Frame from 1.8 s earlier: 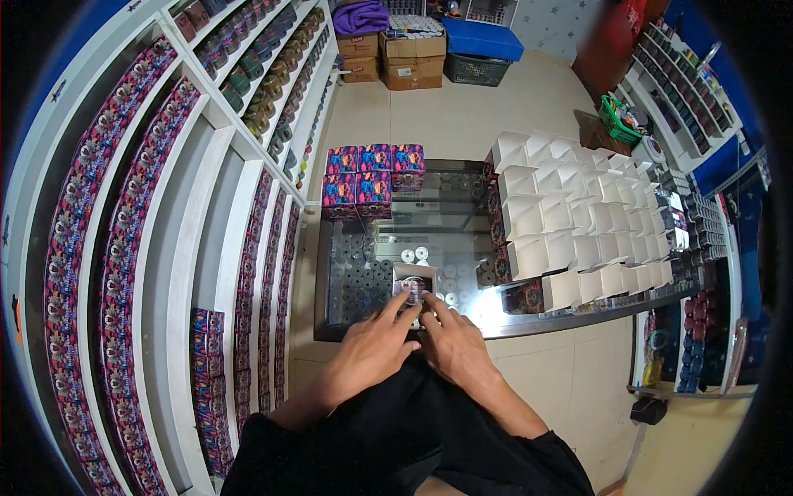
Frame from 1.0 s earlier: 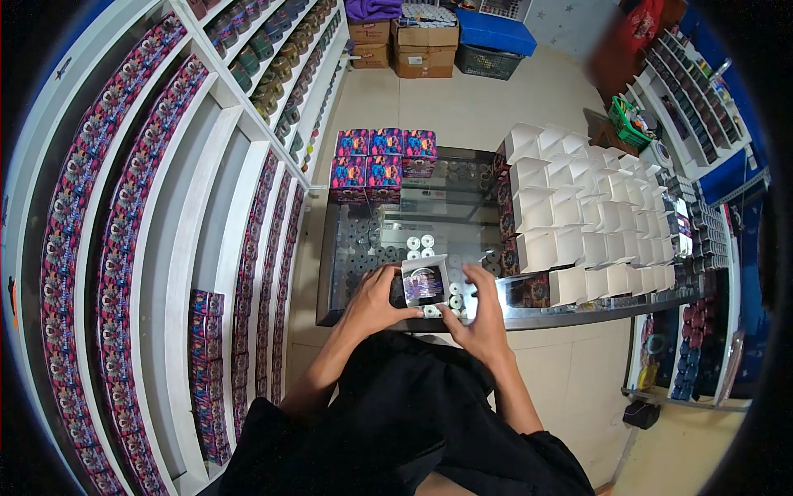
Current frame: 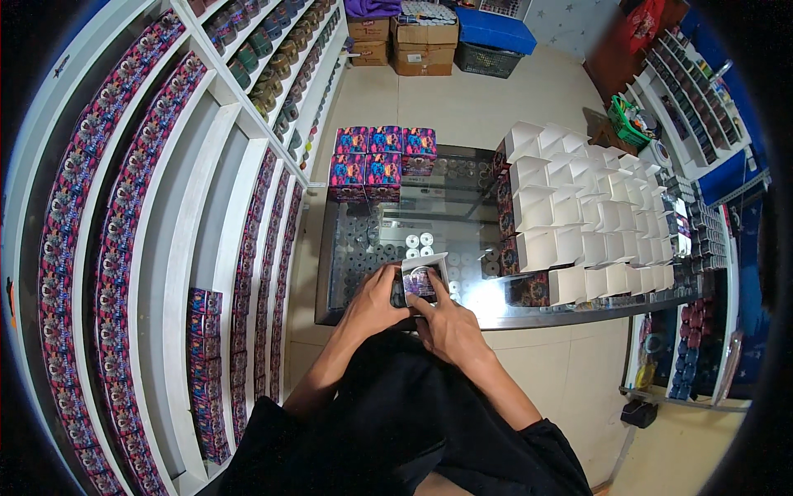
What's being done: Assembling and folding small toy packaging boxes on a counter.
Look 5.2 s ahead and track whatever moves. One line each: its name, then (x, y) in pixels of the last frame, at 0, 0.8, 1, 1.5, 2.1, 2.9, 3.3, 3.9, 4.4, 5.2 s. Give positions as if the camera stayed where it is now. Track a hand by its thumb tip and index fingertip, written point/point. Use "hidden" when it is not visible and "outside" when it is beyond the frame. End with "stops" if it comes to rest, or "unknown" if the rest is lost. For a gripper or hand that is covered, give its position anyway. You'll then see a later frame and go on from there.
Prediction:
left hand: (413, 307)/(402, 265) (412, 309)/(399, 263) (409, 320)/(385, 254) (406, 305)/(402, 257) (407, 273)/(395, 235) (416, 256)/(415, 247) (416, 251)/(416, 241) (416, 245)/(416, 237) (414, 248)/(416, 242) (420, 256)/(418, 244)
right hand: (422, 325)/(413, 297) (425, 329)/(434, 310) (442, 320)/(453, 295) (435, 307)/(447, 248) (446, 288)/(469, 243) (442, 255)/(444, 248) (440, 255)/(443, 247) (443, 247)/(444, 240) (444, 251)/(444, 242) (437, 259)/(437, 247)

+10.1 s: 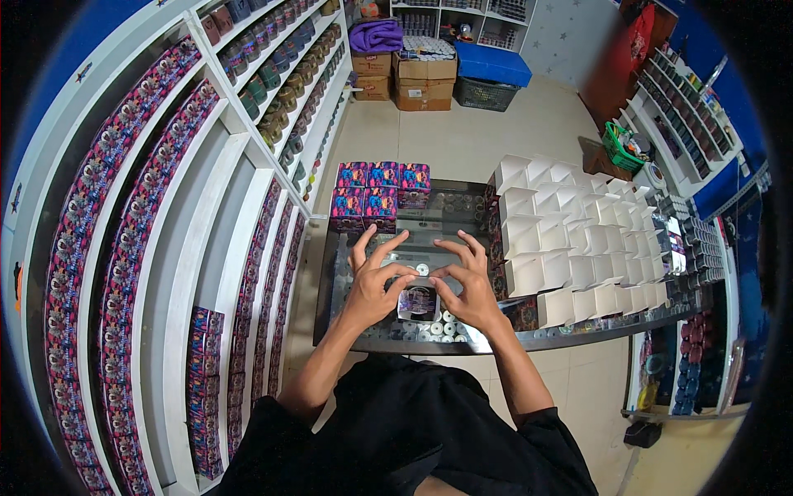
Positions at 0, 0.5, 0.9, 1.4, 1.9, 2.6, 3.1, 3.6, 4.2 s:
left hand: (410, 278)/(413, 278) (411, 279)/(411, 276) (410, 280)/(411, 276) (409, 284)/(409, 274) (410, 283)/(410, 274) (400, 287)/(395, 267) (397, 332)/(390, 286) (403, 333)/(406, 297) (395, 325)/(407, 299)
right hand: (434, 283)/(434, 279) (434, 282)/(434, 278) (438, 281)/(439, 277) (436, 284)/(437, 273) (441, 284)/(439, 274) (435, 289)/(442, 267) (430, 329)/(459, 280) (417, 323)/(442, 277) (417, 324)/(435, 296)

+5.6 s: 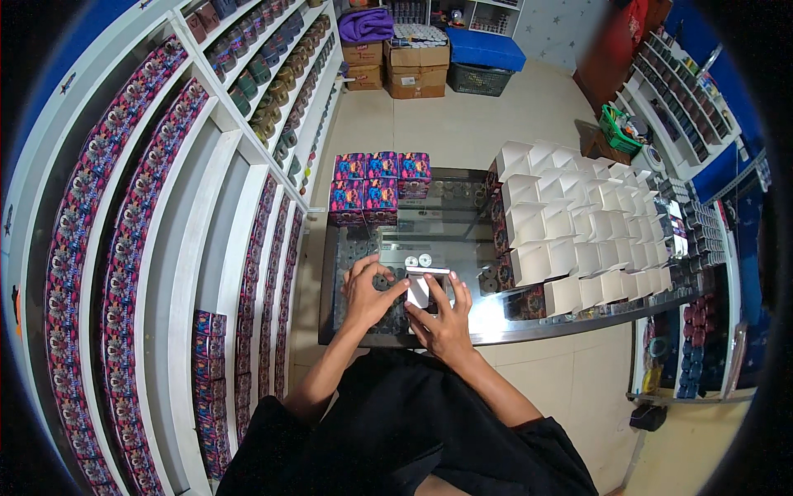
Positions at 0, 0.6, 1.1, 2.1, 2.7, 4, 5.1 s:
left hand: (406, 285)/(388, 282) (414, 292)/(399, 289) (419, 310)/(400, 299) (406, 292)/(394, 287) (417, 318)/(399, 268) (408, 317)/(415, 285) (414, 314)/(414, 285)

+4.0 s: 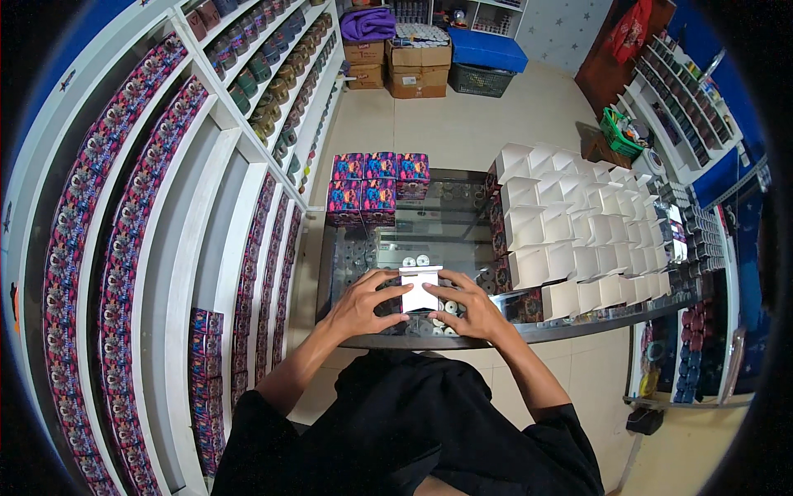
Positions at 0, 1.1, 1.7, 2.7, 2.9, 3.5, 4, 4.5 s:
small colorful toy box: (420, 291) (421, 287) (421, 288) (419, 292) (420, 288) (423, 283) (425, 269) (423, 272)
left hand: (404, 318)/(412, 286) (410, 315)/(410, 286) (410, 310)/(411, 290) (407, 315)/(409, 287) (409, 315)/(411, 283) (411, 301)/(409, 265) (415, 302)/(406, 251) (410, 313)/(409, 259)
right hand: (433, 317)/(424, 288) (433, 310)/(430, 283) (431, 311)/(424, 288) (430, 316)/(422, 290) (429, 315)/(423, 286) (431, 310)/(432, 268) (434, 306)/(437, 251) (434, 316)/(432, 261)

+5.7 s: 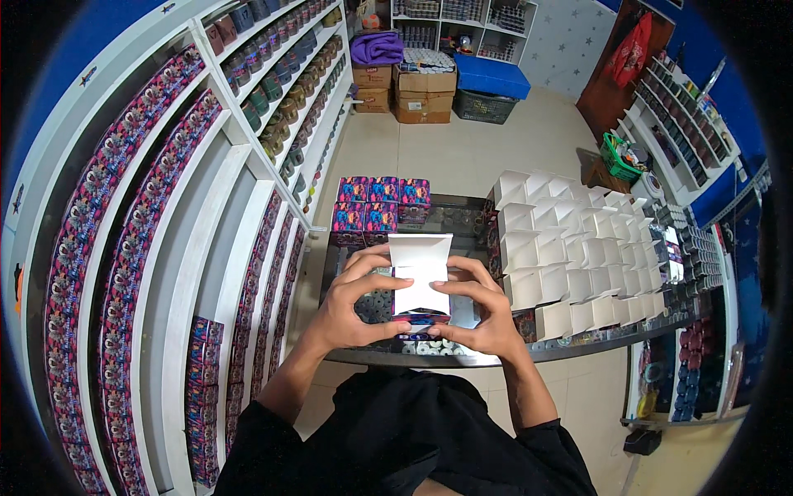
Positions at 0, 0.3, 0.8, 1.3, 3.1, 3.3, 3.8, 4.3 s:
small colorful toy box: (420, 291) (417, 295) (424, 291) (420, 296) (417, 308) stops
left hand: (405, 326)/(409, 284) (372, 269)/(368, 245) (404, 321)/(376, 261) (409, 337)/(410, 284) (406, 330)/(410, 300) (408, 331)/(411, 302) (406, 324)/(407, 308) (400, 323)/(403, 314)
right hand: (430, 333)/(430, 287) (428, 333)/(428, 288) (431, 333)/(435, 286) (431, 337)/(431, 290) (424, 330)/(425, 299) (427, 327)/(429, 302) (433, 324)/(430, 309) (437, 328)/(432, 314)

